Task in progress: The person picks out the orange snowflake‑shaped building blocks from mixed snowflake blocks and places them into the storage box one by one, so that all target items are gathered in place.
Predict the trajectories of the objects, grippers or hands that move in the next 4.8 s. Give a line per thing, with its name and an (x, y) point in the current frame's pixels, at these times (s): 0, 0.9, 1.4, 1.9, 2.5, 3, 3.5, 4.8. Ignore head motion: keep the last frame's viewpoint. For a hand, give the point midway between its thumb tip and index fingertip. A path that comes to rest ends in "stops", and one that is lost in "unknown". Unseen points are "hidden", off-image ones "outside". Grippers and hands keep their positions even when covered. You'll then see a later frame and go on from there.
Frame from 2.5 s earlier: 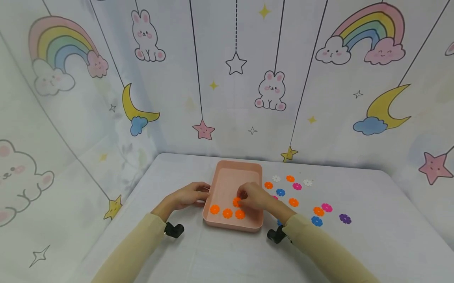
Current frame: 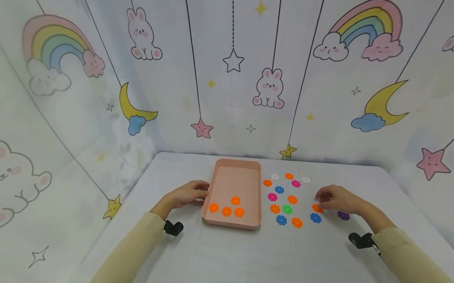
orange snowflake block: (317, 208) (317, 207) (318, 208) (308, 205) (281, 198) (257, 195) (246, 193) (243, 192)
right hand: (319, 205) (320, 208) (322, 207) (311, 203) (284, 198) (260, 195) (247, 192) (244, 192)

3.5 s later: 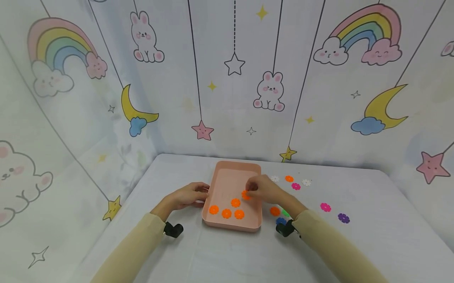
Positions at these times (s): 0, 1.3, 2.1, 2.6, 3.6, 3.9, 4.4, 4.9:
orange snowflake block: (289, 178) (289, 178) (289, 178) (289, 178) (289, 178) (289, 178) (289, 178) (279, 177)
right hand: (247, 194) (245, 194) (268, 185) (291, 177) (292, 179) (292, 178) (292, 176) (284, 176)

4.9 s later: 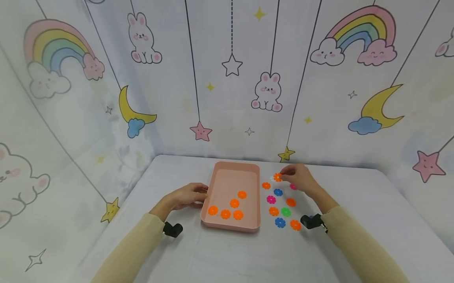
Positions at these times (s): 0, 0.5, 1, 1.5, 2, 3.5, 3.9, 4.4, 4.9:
orange snowflake block: (277, 177) (256, 180) (235, 186) (231, 191) stops
right hand: (282, 176) (259, 179) (238, 185) (234, 189) (231, 192) (255, 183) (281, 185) (300, 195) (297, 203)

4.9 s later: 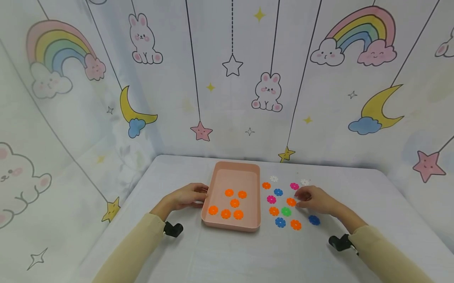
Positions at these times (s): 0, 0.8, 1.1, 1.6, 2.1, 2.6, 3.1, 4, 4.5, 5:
orange snowflake block: (291, 202) (291, 202) (291, 202) (287, 198) (260, 187) (235, 190) (224, 199) (221, 201) stops
right hand: (297, 203) (295, 203) (296, 202) (292, 197) (265, 188) (239, 190) (228, 197) (225, 197) (238, 194) (264, 200)

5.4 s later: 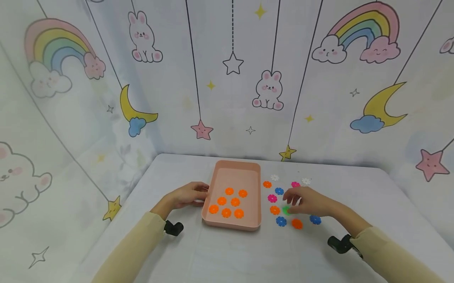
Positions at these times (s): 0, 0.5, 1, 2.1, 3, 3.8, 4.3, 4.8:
orange snowflake block: (297, 224) (297, 224) (297, 223) (285, 211) (251, 187) (229, 179) (224, 182) (224, 183)
right hand: (287, 208) (300, 221) (300, 223) (288, 209) (254, 186) (232, 177) (227, 180) (226, 181)

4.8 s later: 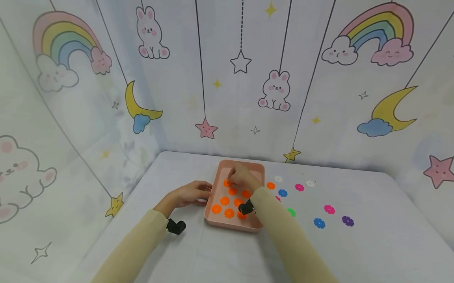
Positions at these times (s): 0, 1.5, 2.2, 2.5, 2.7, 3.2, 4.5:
orange snowflake block: (270, 186) (270, 186) (270, 186) (271, 186) (271, 186) (271, 185) (244, 175)
right hand: (230, 182) (252, 178) (275, 186) (275, 187) (274, 187) (274, 187) (248, 175)

